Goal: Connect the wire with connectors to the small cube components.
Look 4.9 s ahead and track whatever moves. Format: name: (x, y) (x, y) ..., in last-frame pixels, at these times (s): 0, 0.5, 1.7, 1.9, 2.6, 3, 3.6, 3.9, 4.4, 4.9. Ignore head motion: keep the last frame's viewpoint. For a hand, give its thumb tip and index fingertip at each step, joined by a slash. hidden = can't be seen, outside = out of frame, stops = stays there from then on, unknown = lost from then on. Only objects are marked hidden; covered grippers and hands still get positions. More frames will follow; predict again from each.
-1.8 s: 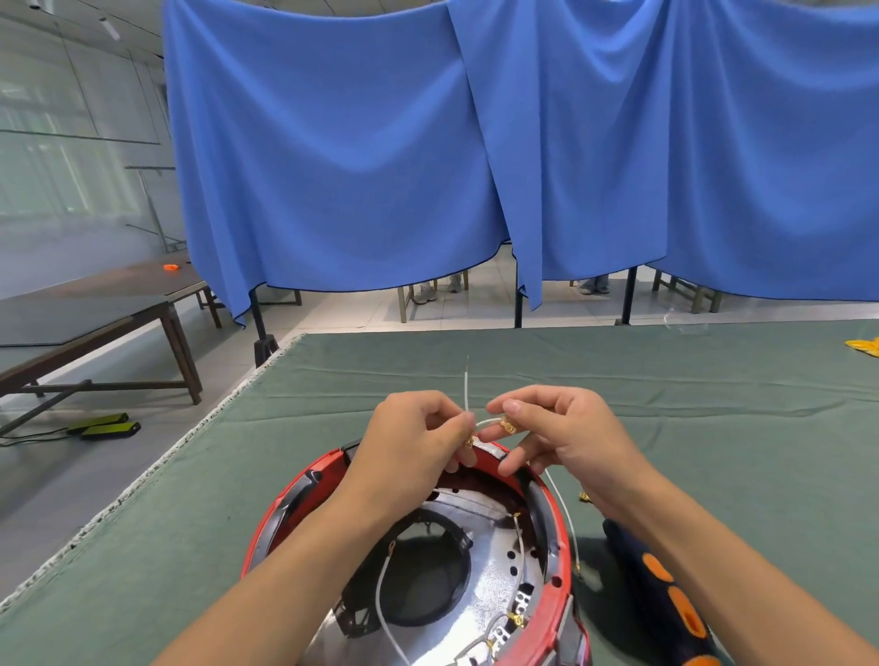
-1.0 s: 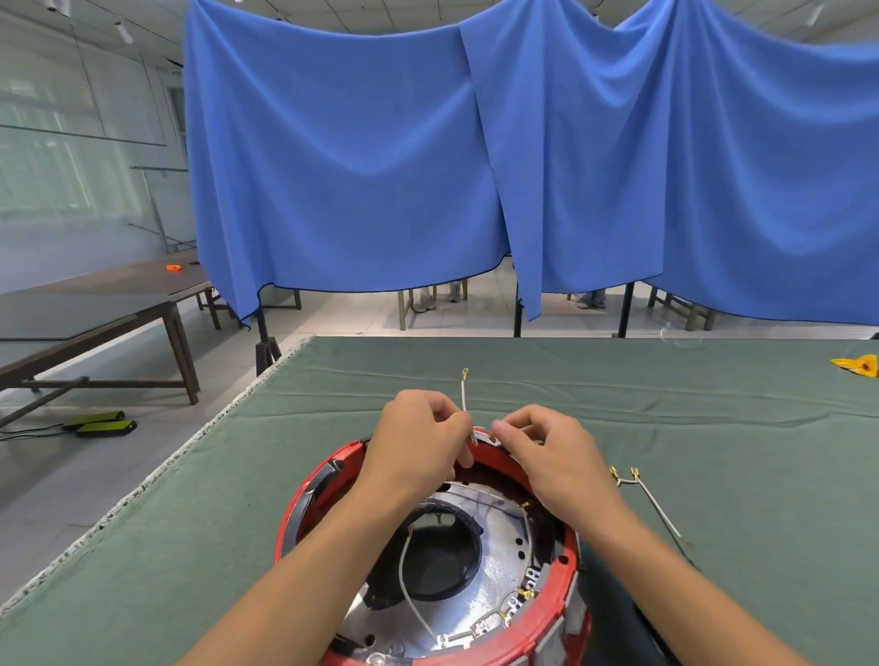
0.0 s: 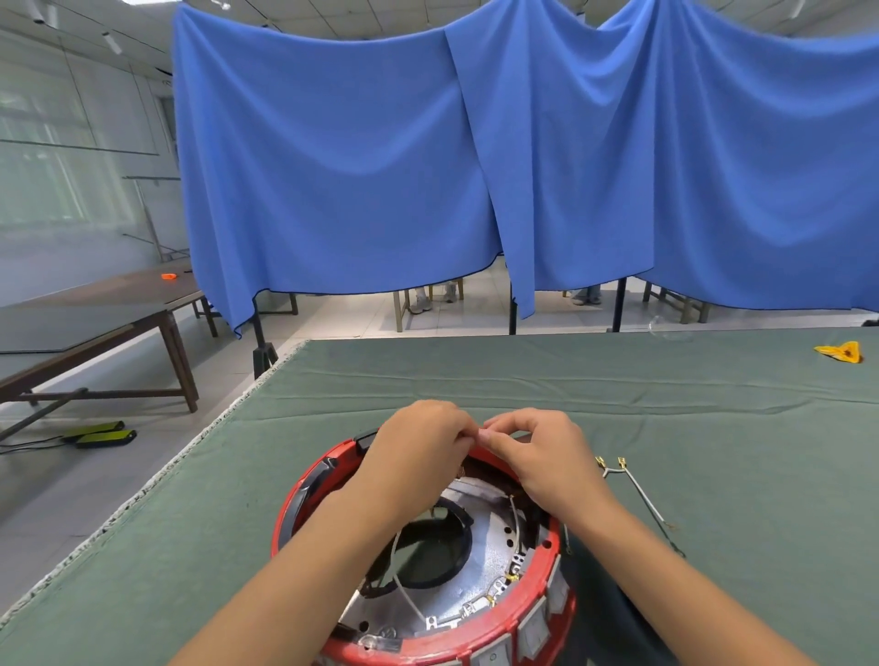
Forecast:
round red cooker base: (423, 552) (420, 551) (384, 521) (387, 521) stops
white wire with several brass connectors: hidden hidden (429, 443) (411, 438) (425, 439) (433, 441) (436, 448) (444, 469) stops
left hand: (475, 422)/(484, 431) (411, 415)/(415, 414) (418, 429)/(425, 439) (402, 421)/(406, 429) (416, 416)/(420, 421) (427, 424)/(431, 427) (445, 429)/(448, 433) (444, 454)/(444, 466) (448, 454)/(446, 463) (454, 450)/(437, 461)
right hand: (474, 429)/(478, 443) (537, 479)/(541, 481) (432, 415)/(414, 410) (433, 383)/(426, 389) (434, 416)/(441, 432) (444, 417)/(453, 437) (471, 415)/(461, 407) (474, 412)/(458, 403) stops

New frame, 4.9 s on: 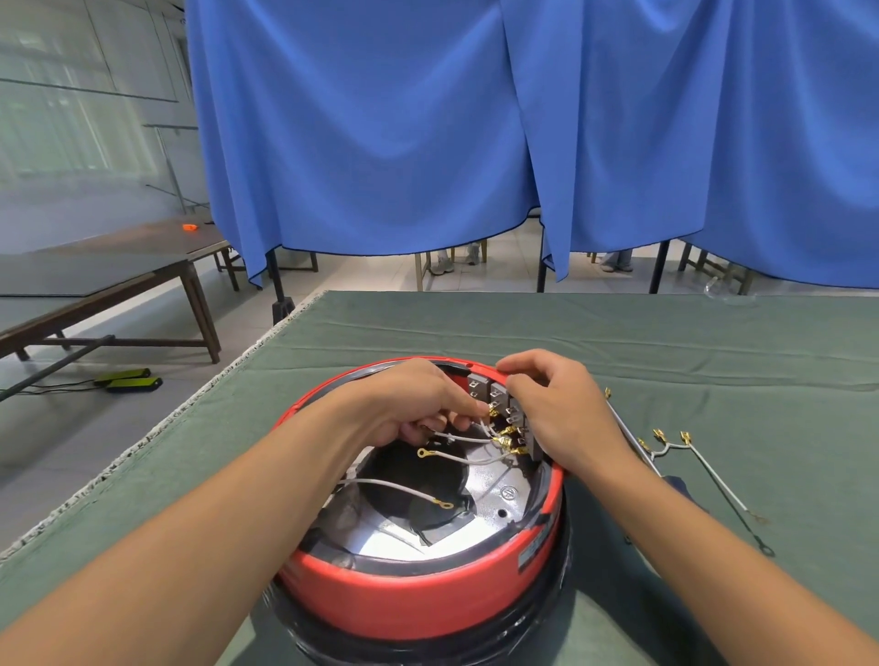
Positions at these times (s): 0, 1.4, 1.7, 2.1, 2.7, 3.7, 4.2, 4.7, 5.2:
left hand: (490, 413)/(471, 424) (487, 416)/(474, 426) (488, 413)/(477, 424) (487, 410)/(474, 416) (484, 410)/(477, 420) (489, 406)/(483, 415) (483, 401)/(479, 416) (465, 392)/(469, 407) (492, 419)/(498, 418)

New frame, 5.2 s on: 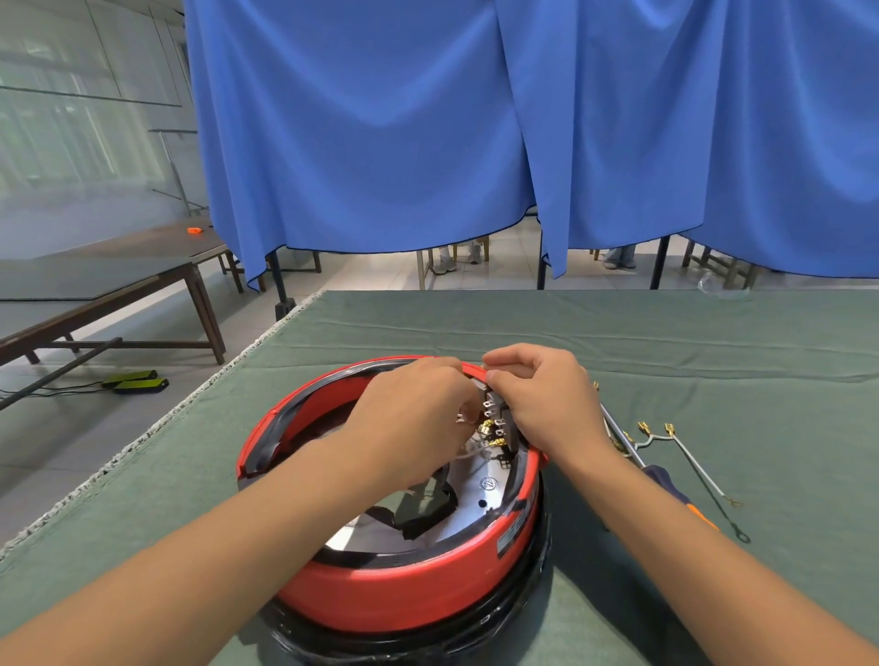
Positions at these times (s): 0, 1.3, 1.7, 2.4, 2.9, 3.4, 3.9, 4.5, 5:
left hand: (475, 411)/(483, 411) (485, 413)/(474, 427) (486, 408)/(468, 427) (484, 409)/(479, 414) (473, 408)/(476, 416) (471, 406)/(478, 415) (473, 404)/(482, 414) (489, 406)/(487, 414) (464, 389)/(440, 423)
right hand: (486, 370)/(477, 360) (489, 370)/(479, 360) (489, 368)/(480, 361) (488, 368)/(479, 361) (504, 362)/(510, 349) (512, 355)/(520, 357) (512, 356)/(521, 358) stops

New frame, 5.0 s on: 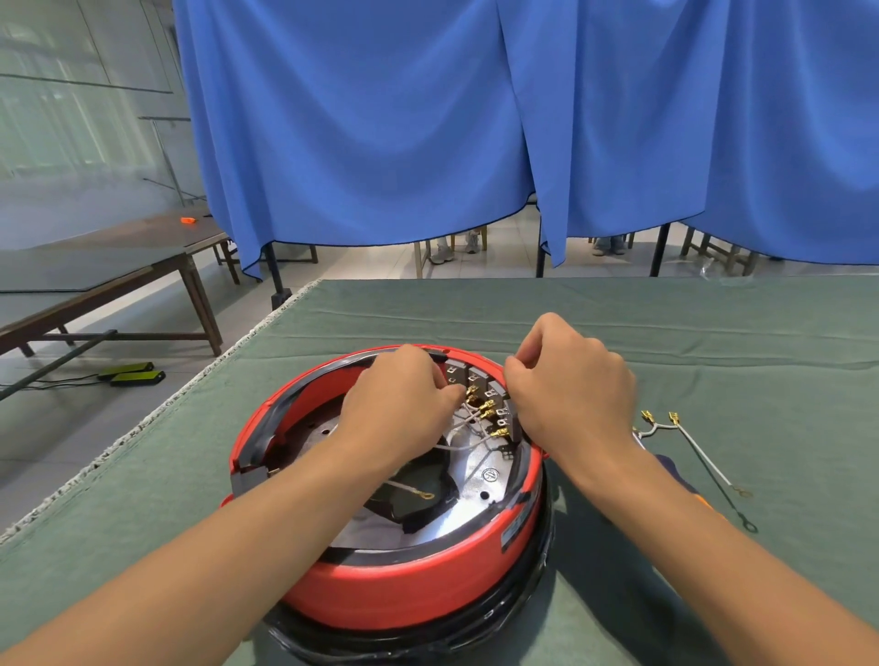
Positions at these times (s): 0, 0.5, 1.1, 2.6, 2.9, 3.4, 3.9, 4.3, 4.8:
round red cooker base: (386, 475) (386, 476) (386, 480) (414, 468) (413, 468) (390, 493) (541, 505) stops
white wire with several brass connectors: (474, 412) (478, 411) (438, 427) stops
white wire with brass end terminals: hidden hidden (598, 453) (598, 453) (597, 448) (632, 409) (588, 441) (553, 438) (528, 450)
left hand: (463, 379)/(439, 414) (464, 375)/(457, 398) (482, 370)/(494, 337) (480, 358)/(508, 334) (485, 356)/(504, 336) (431, 353)/(402, 346) (438, 370)/(404, 378) (463, 363)/(475, 372) (459, 363)/(475, 375)
right hand: (515, 345)/(522, 353) (514, 344)/(523, 352) (558, 346)/(556, 351) (571, 393)/(561, 388) (557, 370)/(557, 386) (545, 320)/(543, 339) (506, 377)/(504, 396) (488, 391)/(488, 407) (485, 416)/(489, 423)

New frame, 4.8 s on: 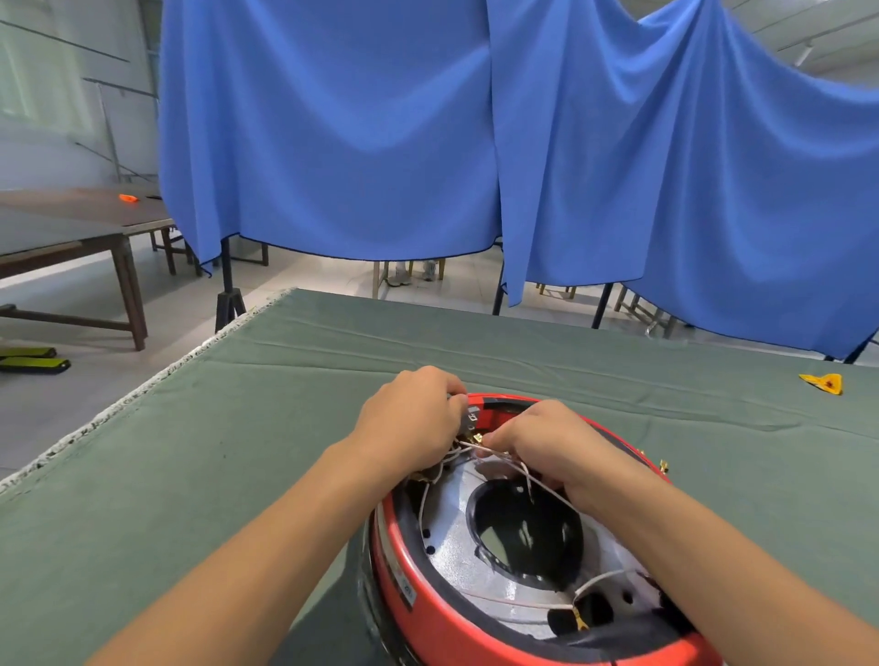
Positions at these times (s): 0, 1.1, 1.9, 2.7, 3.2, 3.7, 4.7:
round red cooker base: (529, 536) (534, 540) (535, 541) (531, 540) (501, 536) (471, 532) (463, 507)
white wire with brass end terminals: (536, 481) (533, 488) (530, 476) (531, 491) (503, 483) stops
left hand: (461, 392)/(472, 404) (464, 392)/(452, 413) (459, 394)/(449, 416) (444, 396)/(438, 407) (453, 389)/(442, 414) (488, 418)/(469, 398) (459, 391)/(484, 375)
right hand: (479, 445)/(481, 452) (477, 431)/(476, 445) (470, 432)/(467, 443) (469, 430)/(479, 456) (566, 406)/(552, 403) (538, 422)/(508, 406) (581, 425)/(586, 428)

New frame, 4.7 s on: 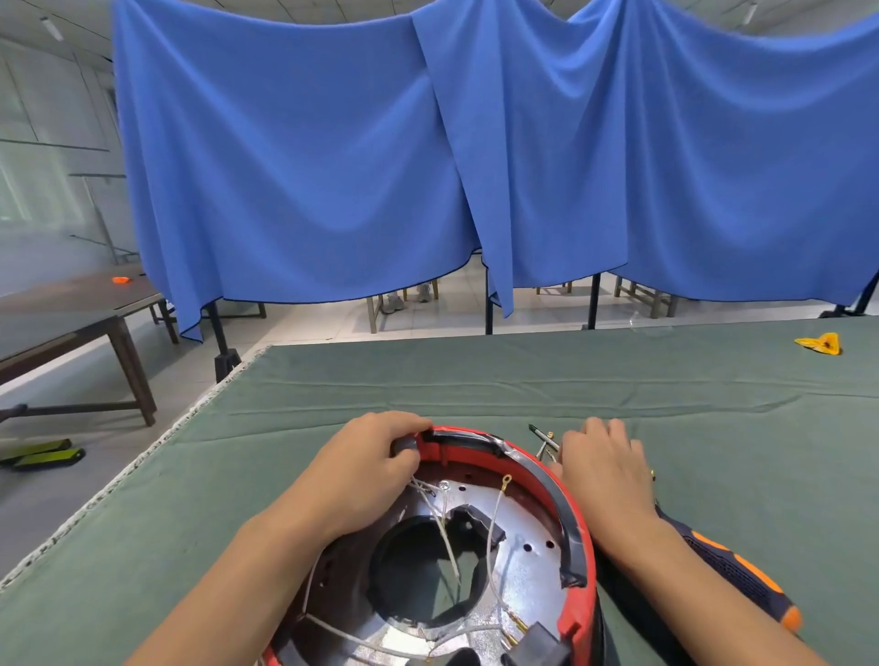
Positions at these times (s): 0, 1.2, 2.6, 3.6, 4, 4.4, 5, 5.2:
round red cooker base: (433, 563) (430, 572) (368, 562) (359, 561) stops
white wire with brass end terminals: (547, 448) (504, 394) (433, 379) (395, 377) (404, 375) (398, 378) (424, 432) (444, 453)
left hand: (412, 438)/(439, 416) (468, 412)/(479, 430) (429, 401)/(444, 396) (401, 386)/(416, 373) (413, 387)/(434, 391) (419, 403)/(443, 397) (442, 423)/(443, 426) (444, 450)/(448, 457)
right hand: (554, 446)/(563, 447) (495, 381)/(488, 381) (409, 431)/(437, 456) (411, 415)/(411, 427) (420, 393)/(411, 422) (432, 409)/(431, 423) (433, 435)/(433, 439) (478, 410)/(470, 412)

